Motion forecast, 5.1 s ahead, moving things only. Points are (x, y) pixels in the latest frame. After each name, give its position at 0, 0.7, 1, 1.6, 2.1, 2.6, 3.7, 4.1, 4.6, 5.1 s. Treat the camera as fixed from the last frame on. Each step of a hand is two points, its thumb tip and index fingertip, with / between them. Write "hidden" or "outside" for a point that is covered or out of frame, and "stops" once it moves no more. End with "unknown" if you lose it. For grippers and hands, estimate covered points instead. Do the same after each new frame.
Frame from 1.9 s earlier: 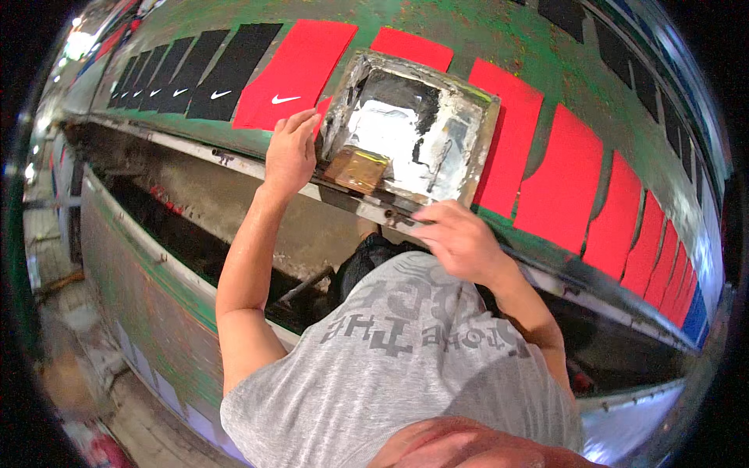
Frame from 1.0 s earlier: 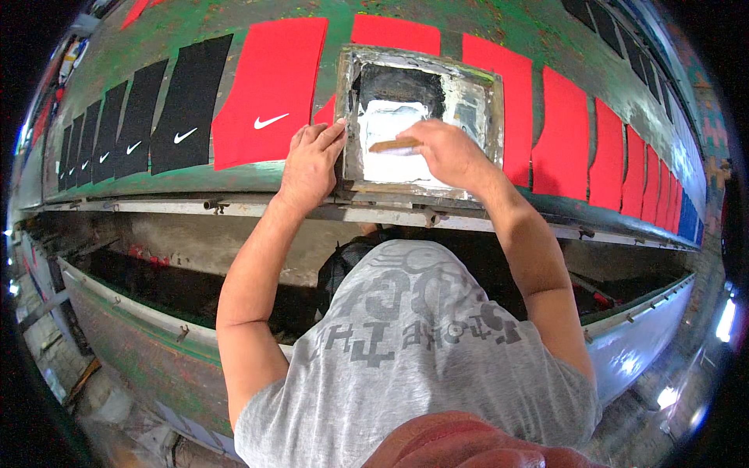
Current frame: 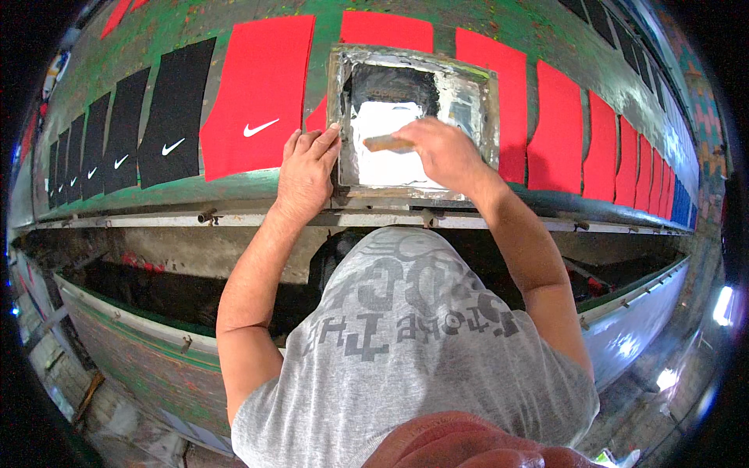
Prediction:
ink-stained screen printing frame: (412, 124) (412, 126) (411, 126) (409, 124) (408, 118) (411, 120) (546, 152) (505, 136) (501, 142) (502, 143)
wooden squeegee: (390, 143) (396, 170) (387, 191) (389, 194) (383, 198) (385, 202) (516, 222) (485, 196) stops
left hand: (325, 163)/(335, 139) (336, 149)/(330, 125) (337, 148)/(324, 115) (337, 153)/(341, 143) (325, 163)/(335, 155) (325, 158)/(331, 150) (487, 173)/(509, 160) (447, 155)/(464, 147) (446, 161)/(463, 155) (446, 160)/(461, 148)
right hand: (418, 146)/(399, 134) (424, 181)/(404, 166) (401, 218)/(393, 192) (475, 176)/(498, 153) (475, 188)/(504, 153) (486, 195)/(511, 155) (598, 223)/(601, 205) (561, 184)/(564, 166) (557, 185)/(563, 166) (553, 179)/(563, 165)

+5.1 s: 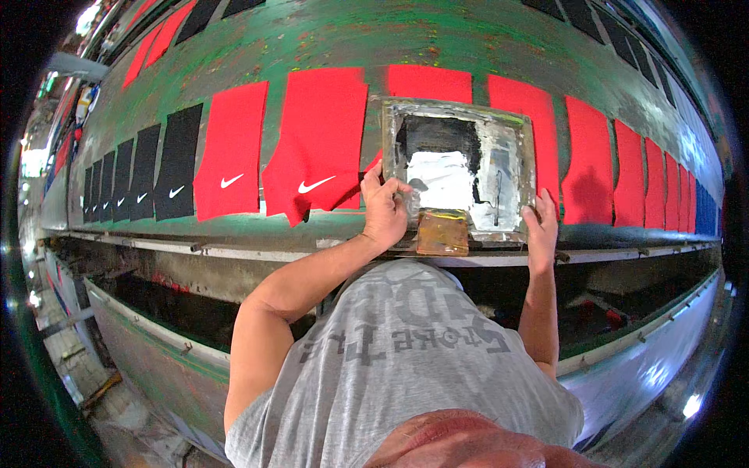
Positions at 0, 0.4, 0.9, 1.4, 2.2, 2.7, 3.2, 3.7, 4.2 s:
red fabric panel: (320, 140) (320, 140) (336, 141) (329, 136) (325, 143) stops
left hand: (395, 198)/(406, 185) (355, 224)/(353, 210) (252, 254)/(247, 252) (271, 193)/(267, 189) (285, 185)/(263, 160) (282, 192)/(266, 162) (278, 180)/(270, 160) (280, 198)/(270, 173) (323, 223)/(318, 222)
right hand: (527, 207)/(542, 188) (412, 138)/(408, 113) (335, 88)/(336, 78) (330, 70)/(334, 65) (368, 212)/(373, 206) (367, 195)/(371, 192) (364, 193)/(367, 193) (370, 199)/(371, 199) (457, 254)/(457, 226)

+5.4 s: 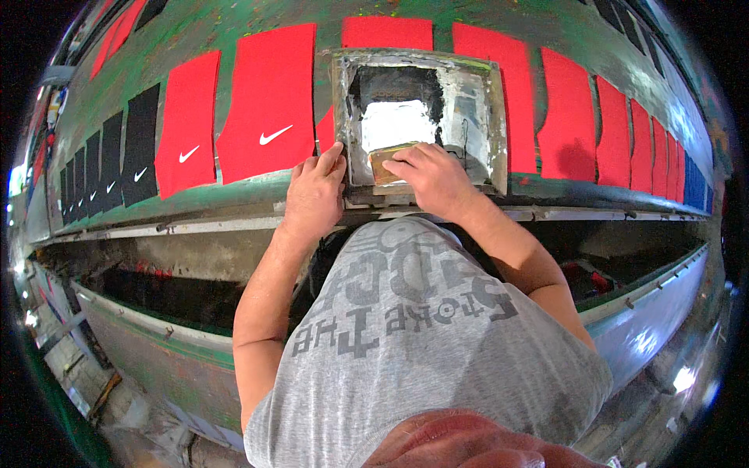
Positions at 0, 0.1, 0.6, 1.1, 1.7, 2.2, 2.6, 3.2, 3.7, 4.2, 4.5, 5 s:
ink-stained screen printing frame: (419, 123) (417, 122) (416, 123) (419, 121) (422, 120) (423, 120) (426, 120) (425, 122) (427, 116) (432, 110) stops
wooden squeegee: (394, 165) (397, 151) (399, 172) (394, 104) (399, 116) (407, 112) (402, 174) (395, 183) (408, 183) (414, 186) (413, 187) (398, 181)
left hand: (336, 187)/(340, 160) (336, 188)/(340, 160) (341, 187)/(345, 158) (341, 187)/(345, 158) (340, 188)/(345, 157) (343, 184)/(347, 154) (342, 179)/(347, 150) (348, 146)/(330, 135) (357, 149)/(342, 133) (361, 154)/(345, 136) (359, 155)/(344, 137) (345, 147)/(334, 130)
right hand: (412, 171)/(390, 159) (416, 153)/(397, 145) (421, 179)/(397, 163) (414, 111)/(398, 97) (420, 127)/(401, 115) (428, 120)/(408, 109) (419, 189)/(403, 171) (426, 71)/(423, 48) (370, 26)/(382, 37) (368, 19)/(386, 34) outside (514, 156)/(504, 138)

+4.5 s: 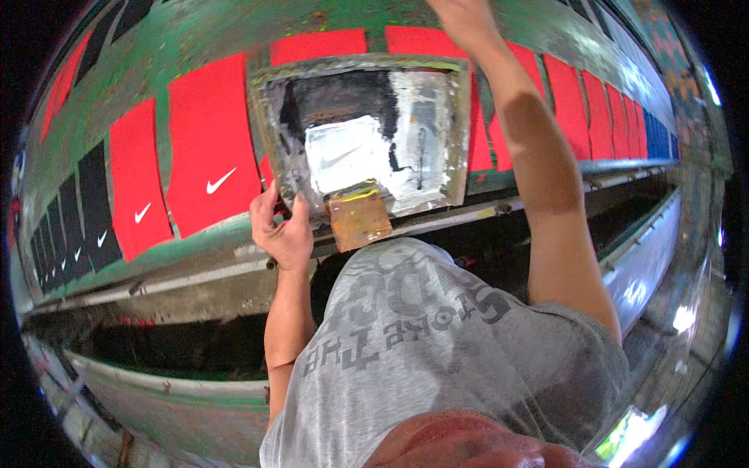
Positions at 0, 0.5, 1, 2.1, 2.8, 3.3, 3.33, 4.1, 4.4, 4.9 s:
ink-stained screen printing frame: (365, 140) (365, 132) (377, 150) (378, 152) (380, 155) (382, 157) (382, 157) (382, 150) stops
wooden squeegee: (359, 218) (343, 214) (372, 210) (368, 210) (374, 209) (370, 180) (372, 180) (363, 153) (364, 184) (362, 177)
left hand: (297, 197)/(277, 183) (282, 190)/(267, 175) (319, 191)/(303, 177) (321, 187)/(307, 170) (321, 189)/(317, 168) (326, 188)/(320, 167) (327, 188)/(320, 167) (318, 186)/(311, 166) stops
right hand: outside (461, 164)/(449, 145) (470, 169)/(457, 154) (396, 232)/(387, 216) (394, 216)/(374, 205) (392, 185)/(372, 175) (393, 186)/(374, 176) (385, 167)/(368, 159) (389, 179)/(370, 176) (388, 176)/(368, 172)

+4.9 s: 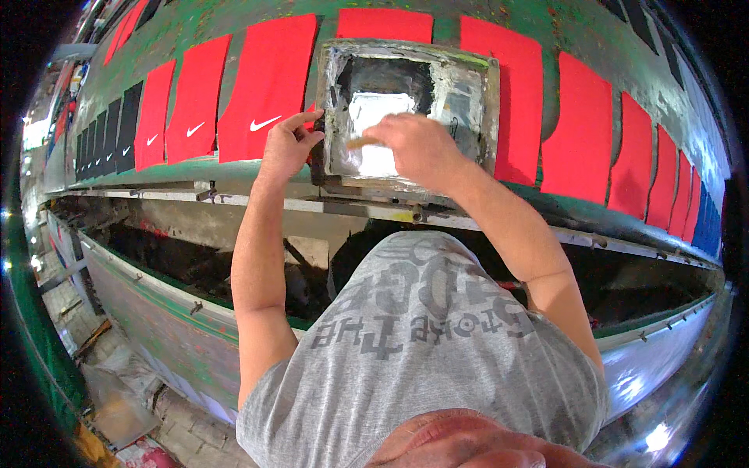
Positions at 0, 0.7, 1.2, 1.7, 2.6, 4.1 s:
wooden squeegee: (367, 140) (375, 177) (388, 178) (381, 181) (381, 179) (397, 179)
left hand: (320, 138)/(318, 113) (334, 137)/(320, 115) (342, 144)/(334, 118) (341, 150)/(340, 134) (329, 143)/(328, 134) (351, 146)/(350, 146)
right hand: (393, 146)/(371, 135) (384, 197)/(376, 169) (364, 24)/(384, 27) (369, 11)/(395, 25) (508, 148)/(497, 138) (516, 155)/(512, 143)

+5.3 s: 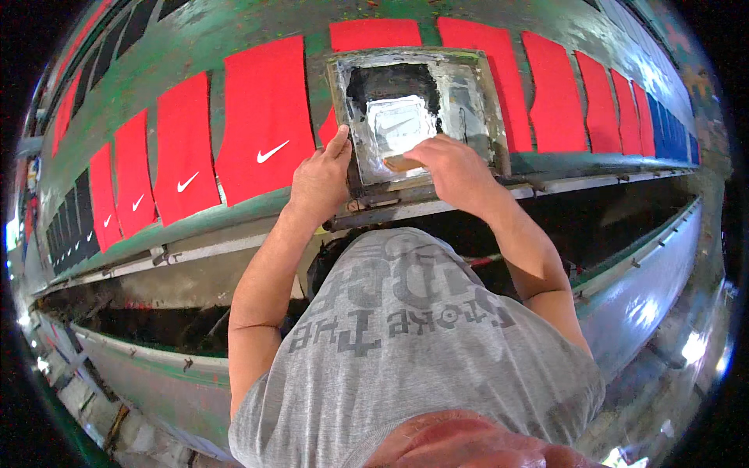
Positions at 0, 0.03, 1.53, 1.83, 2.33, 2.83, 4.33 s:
wooden squeegee: (405, 161) (404, 168) (394, 116) (401, 155) (400, 152) (413, 168) (414, 175)
left hand: (335, 173)/(343, 145) (336, 174)/(344, 146) (342, 168)/(343, 141) (341, 167)/(342, 140) (339, 168)/(342, 143) (344, 145)/(326, 130) (353, 155)/(334, 139)
right hand: (430, 167)/(408, 154) (432, 173)/(411, 160) (417, 123)/(397, 114) (425, 161)/(402, 150) (419, 163)/(398, 150) (420, 158)/(411, 128) (526, 64)/(525, 63)

